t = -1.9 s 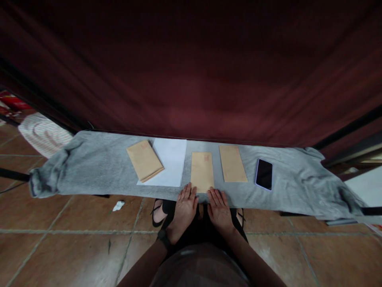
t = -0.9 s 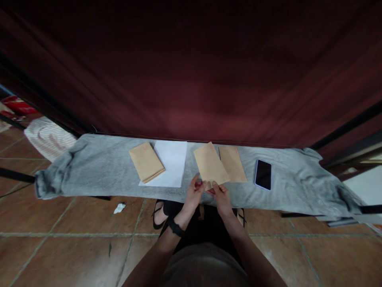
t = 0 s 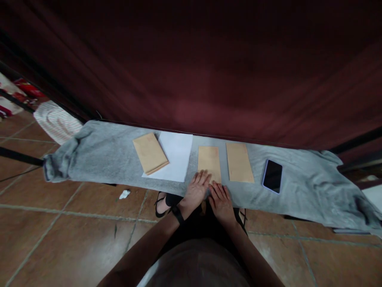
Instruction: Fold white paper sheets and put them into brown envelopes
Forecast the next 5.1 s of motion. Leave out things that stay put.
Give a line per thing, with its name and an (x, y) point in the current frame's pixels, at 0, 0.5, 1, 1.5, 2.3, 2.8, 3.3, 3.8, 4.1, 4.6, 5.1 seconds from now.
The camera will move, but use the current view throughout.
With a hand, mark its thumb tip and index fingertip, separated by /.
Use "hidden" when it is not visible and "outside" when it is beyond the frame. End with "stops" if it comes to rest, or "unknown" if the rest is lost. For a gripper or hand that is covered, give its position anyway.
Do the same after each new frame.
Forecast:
brown envelope: (209, 164) (209, 163) (208, 166) (209, 167) (210, 165) (210, 164) (209, 165) (210, 164) (212, 163) (240, 161) (240, 161)
left hand: (205, 186)/(211, 176) (214, 177)/(220, 169) (216, 159)/(219, 150) (216, 162)/(221, 155) (213, 197)/(219, 185) (210, 205)/(213, 188) (202, 203)/(203, 188) (201, 197)/(203, 186) stops
right hand: (211, 198)/(209, 187) (211, 198)/(210, 186) (211, 197)/(209, 184) (211, 196)/(209, 184) (217, 199)/(212, 190) (215, 198)/(213, 185) (221, 193)/(219, 185) (219, 182)/(219, 183) (219, 181)/(220, 184) (245, 176)/(246, 180) (248, 179)/(247, 183)

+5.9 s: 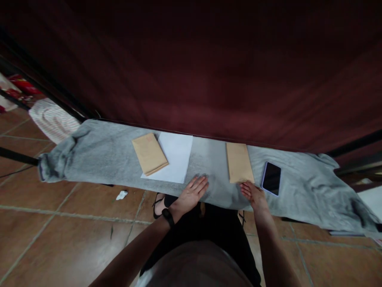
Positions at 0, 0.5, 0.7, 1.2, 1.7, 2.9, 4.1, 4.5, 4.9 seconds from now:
brown envelope: (239, 162) (239, 161) (237, 163) (214, 168) (214, 167) (214, 167) (242, 163) stops
left hand: (198, 193)/(210, 187) (213, 194)/(221, 191) (212, 192)/(220, 186) (203, 191)/(212, 183) (208, 193)/(213, 187) (205, 190)/(212, 185) (204, 203)/(209, 199) (196, 195)/(201, 192) (153, 164)/(145, 159)
right hand: (245, 182)/(244, 184) (246, 181)/(247, 181) (239, 183)/(240, 184) (217, 191)/(214, 195) (215, 181)/(214, 171) (220, 191)/(222, 181) (246, 181)/(245, 184) (244, 181)/(240, 184) (238, 188)/(235, 188)

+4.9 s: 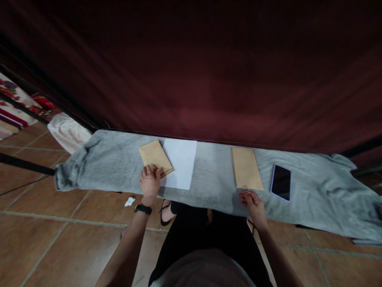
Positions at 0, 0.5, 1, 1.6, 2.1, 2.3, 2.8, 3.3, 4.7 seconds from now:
brown envelope: (155, 159) (154, 157) (144, 157) (177, 153) (149, 159) stops
white paper sheet: (178, 163) (178, 163) (178, 163) (178, 163) (178, 163) (176, 162) (177, 164) (211, 173) (213, 170)
left hand: (159, 170)/(151, 165) (155, 170)/(146, 168) (145, 166)/(137, 173) (173, 167)/(167, 170) (151, 172)/(141, 168) (182, 189)/(181, 178) (185, 189)/(188, 186) (200, 199)/(205, 195) (211, 189)/(212, 179)
right hand: (245, 192)/(242, 193) (245, 192)/(242, 193) (245, 192)/(242, 192) (245, 193)/(242, 193) (192, 175)/(189, 176) (188, 176)/(187, 177) (189, 171)/(187, 178) (224, 185)/(224, 186) (214, 192)/(214, 181)

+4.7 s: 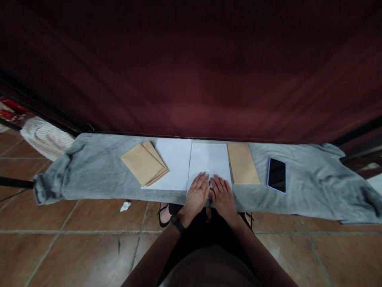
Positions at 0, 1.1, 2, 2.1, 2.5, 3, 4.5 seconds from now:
left hand: (209, 188)/(209, 178) (208, 171)/(208, 158) (207, 155)/(205, 146) (206, 154)/(202, 145) (204, 156)/(202, 148) (203, 181)/(200, 170) (199, 203)/(198, 191)
right hand: (212, 191)/(211, 179) (209, 170)/(209, 160) (212, 152)/(214, 145) (212, 152)/(215, 145) (212, 155)/(214, 148) (215, 182)/(218, 171) (226, 205)/(227, 191)

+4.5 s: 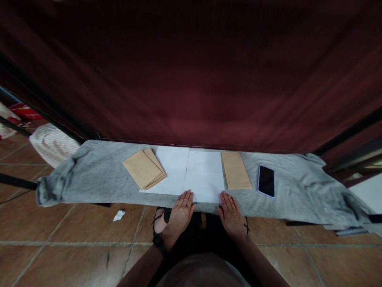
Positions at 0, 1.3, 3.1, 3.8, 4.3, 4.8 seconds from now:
white paper sheet: (204, 175) (204, 172) (205, 174) (205, 189) (205, 186) (205, 182)
left hand: (194, 206)/(194, 194) (219, 162)/(221, 156) (196, 200)/(202, 191) (185, 211)/(190, 210) (185, 192)/(187, 195) (186, 183)/(185, 184)
right hand: (219, 208)/(221, 194) (211, 205)/(212, 192) (214, 206)/(211, 195) (226, 215)/(220, 212) unknown

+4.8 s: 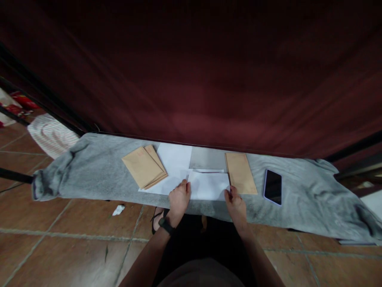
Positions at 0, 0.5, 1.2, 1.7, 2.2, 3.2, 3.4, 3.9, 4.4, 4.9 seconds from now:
left hand: (188, 185)/(186, 185) (189, 180)/(187, 181) (188, 180)/(188, 180) (203, 185)/(202, 177) (202, 190)/(201, 179) (208, 182)/(207, 172) (204, 179)/(201, 169) (205, 198)/(205, 186) (203, 199)/(205, 189) (204, 195)/(206, 187)
right hand: (227, 192)/(229, 188) (225, 189)/(227, 184) (213, 189)/(214, 179) (210, 191)/(211, 180) (211, 189)/(213, 179) (212, 182)/(218, 172) (212, 182)/(218, 172) (212, 182)/(218, 172) (210, 175)/(209, 169) (209, 181)/(208, 174)

